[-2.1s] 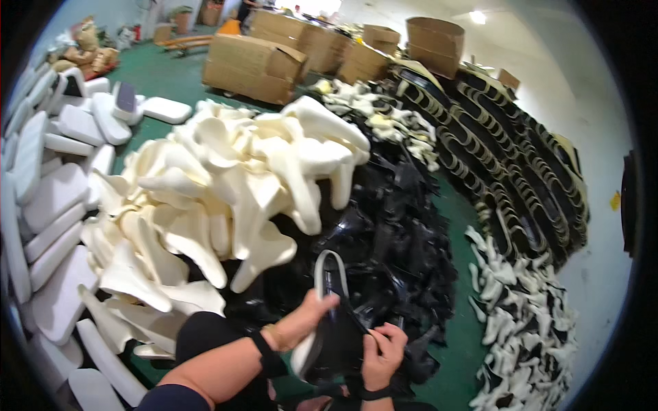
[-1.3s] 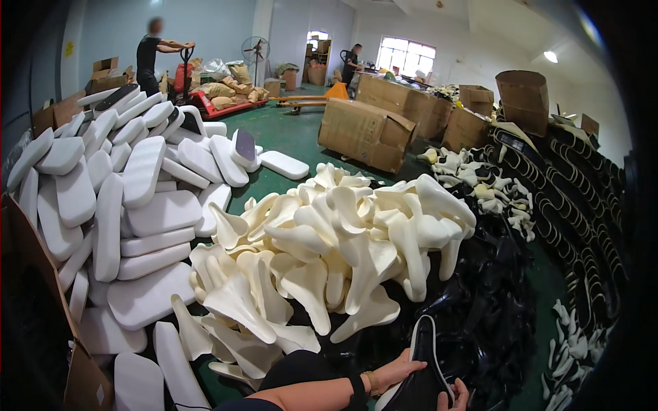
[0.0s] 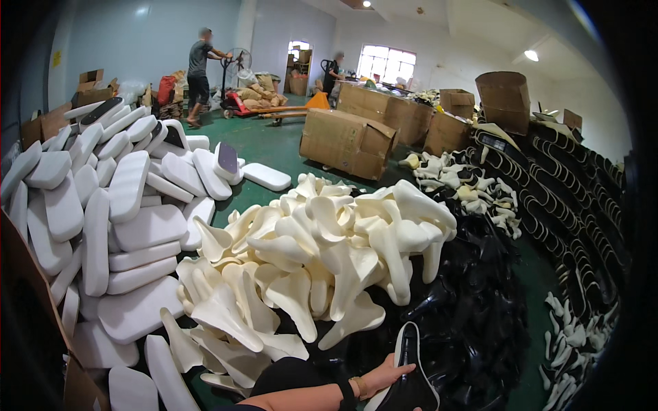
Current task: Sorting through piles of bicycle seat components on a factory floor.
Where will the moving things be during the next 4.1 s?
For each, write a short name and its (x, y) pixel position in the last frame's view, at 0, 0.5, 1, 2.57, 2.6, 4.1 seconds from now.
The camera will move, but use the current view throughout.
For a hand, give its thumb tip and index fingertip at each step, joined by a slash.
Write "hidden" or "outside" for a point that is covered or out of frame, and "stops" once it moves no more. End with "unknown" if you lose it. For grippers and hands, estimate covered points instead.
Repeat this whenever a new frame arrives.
black saddle shell with white foam pad: (407, 380) (408, 379) (412, 381) (413, 368) (414, 367) (400, 388)
left hand: (416, 364)/(406, 360) (418, 361)/(407, 361) (413, 373)/(409, 362) (405, 371)/(402, 353) (405, 372)/(402, 355) (402, 344)/(402, 332)
right hand: (417, 408)/(431, 393) (417, 408)/(432, 393) (424, 406)/(438, 393) (418, 400)/(419, 394) (424, 399)/(425, 393) outside/(419, 402)

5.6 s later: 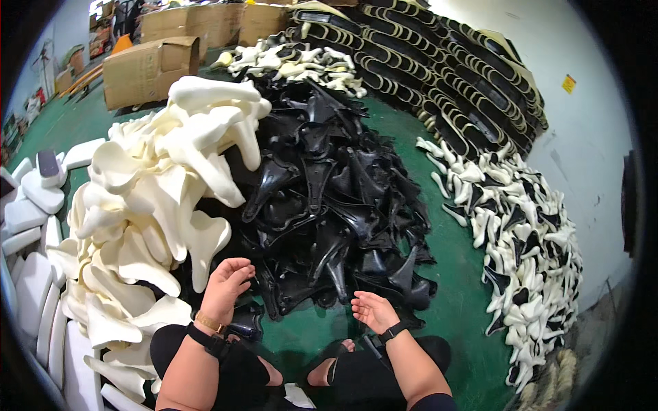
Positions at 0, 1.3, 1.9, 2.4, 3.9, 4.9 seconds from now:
white foam saddle pad: (108, 324) (108, 324) (108, 324) (108, 324) (269, 294) (260, 305)
black plastic saddle shell: hidden (314, 289) (305, 301) (334, 290) (320, 282) (275, 283)
left hand: (246, 268)/(248, 263) (294, 299)/(295, 269) (307, 310)/(313, 296) (142, 290)/(136, 262) (236, 261)/(252, 258) (236, 268)/(254, 264)
right hand: (363, 297)/(357, 294) (322, 295)/(316, 299) (345, 318)/(341, 299) (364, 295)/(347, 293) (344, 320)/(340, 307) (285, 331)/(284, 314)

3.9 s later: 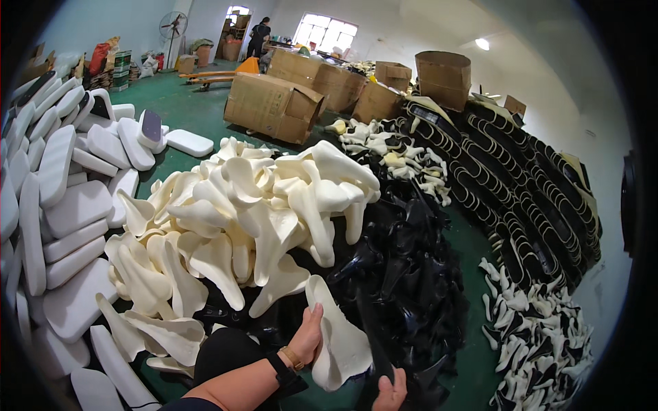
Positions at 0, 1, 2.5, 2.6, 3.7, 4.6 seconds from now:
white foam saddle pad: (335, 339) (323, 345) (335, 354) (336, 353) hidden hidden
black plastic saddle shell: (378, 344) (343, 333) (337, 350) (337, 349) hidden hidden
white foam saddle pad: (214, 320) (214, 320) (214, 320) (214, 320) (214, 320) (257, 344)
left hand: (318, 305)/(327, 308) (315, 310)/(328, 314) (328, 321)/(327, 316) (328, 322)/(327, 315) (334, 324)/(334, 314) (232, 347)/(235, 332)
right hand: (384, 378)/(384, 368) (336, 371)/(343, 357) (357, 371)/(381, 347) (356, 372)/(381, 349) (513, 380)/(509, 379) (266, 349)/(265, 342)

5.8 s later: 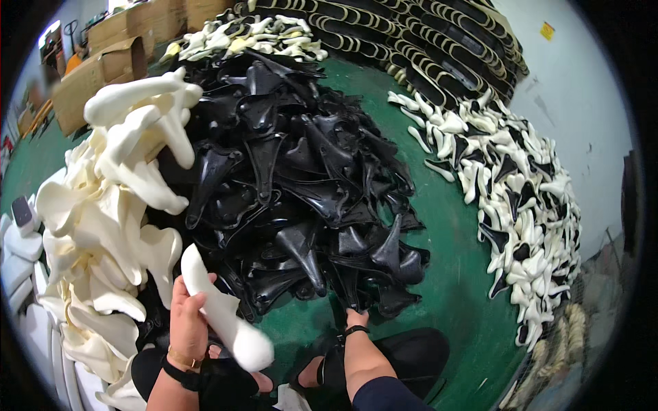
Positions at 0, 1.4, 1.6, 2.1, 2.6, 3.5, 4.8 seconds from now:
white foam saddle pad: (224, 313) (221, 326) (226, 321) (246, 331) (234, 327) (225, 298) (235, 301)
black plastic saddle shell: (352, 288) (255, 259) (211, 277) (260, 333) (282, 340) (289, 282) (201, 311)
left hand: (189, 301)/(187, 277) (219, 311)/(222, 301) (217, 323)/(226, 308) (221, 358)/(254, 352) (206, 341)/(252, 346) (156, 289)/(178, 280) (154, 292)/(182, 278)
right hand: (332, 311)/(345, 309) (258, 314)/(264, 303) (254, 326)/(253, 308) (263, 321)/(245, 264) (309, 316)/(289, 288) (319, 321)/(306, 295) (231, 367)/(228, 346)

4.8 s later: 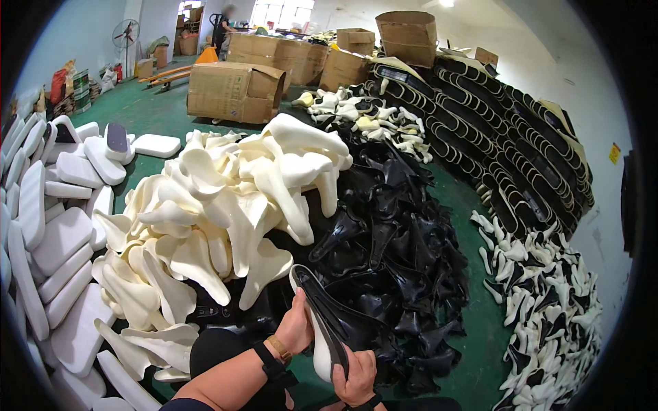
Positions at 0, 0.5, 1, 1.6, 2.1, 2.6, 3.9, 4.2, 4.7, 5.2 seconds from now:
white foam saddle pad: (321, 334) (327, 320) (331, 323) (331, 328) (336, 342) hidden hidden hidden hidden hidden
black plastic saddle shell: (337, 319) (334, 316) (335, 320) (334, 326) (341, 339) hidden hidden hidden hidden hidden
white foam saddle pad: (195, 263) (195, 263) (195, 263) (195, 263) (195, 263) (195, 263) (263, 252) (348, 372) (329, 354) (325, 334)
black plastic saddle shell: hidden hidden hidden hidden hidden (365, 310) (393, 331) (431, 352) (380, 317) (402, 316)
left hand: (301, 289)/(327, 292) (310, 297)/(317, 298) (319, 312)/(318, 305) (324, 311)/(319, 296) (308, 288)/(307, 280) (293, 276)/(297, 269) (238, 242)/(236, 224) (355, 344)/(366, 336) (319, 306)/(335, 316) (307, 286)/(324, 295)
right hand: (336, 365)/(346, 349) (314, 364)/(324, 343) (307, 368)/(318, 343) (340, 353)/(333, 344) (347, 372)/(341, 368) (563, 361)/(563, 351) (409, 332)/(411, 333) (450, 330)/(450, 325) (369, 350)/(355, 340) (419, 350)/(416, 331)

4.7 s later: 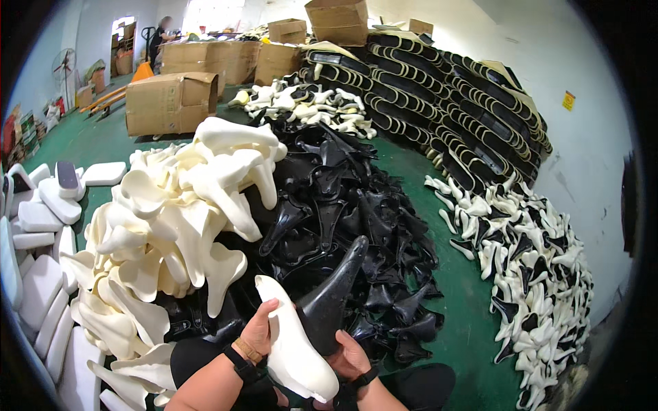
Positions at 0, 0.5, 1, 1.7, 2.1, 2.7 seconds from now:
white foam saddle pad: (293, 344) (287, 325) (281, 319) (273, 321) (275, 313) (280, 319)
black plastic saddle shell: (331, 298) (330, 294) (285, 308) (274, 306) (282, 310) (283, 313)
left hand: (273, 298)/(293, 305) (258, 281)/(279, 287) (249, 282)/(268, 281) (246, 285)/(269, 283) (251, 289)/(257, 286) (263, 295)/(258, 288)
right hand: (336, 332)/(322, 325) (384, 323)/(377, 305) (310, 355)/(310, 335) (293, 355)/(293, 333) (275, 354)/(275, 334) (285, 354)/(284, 335)

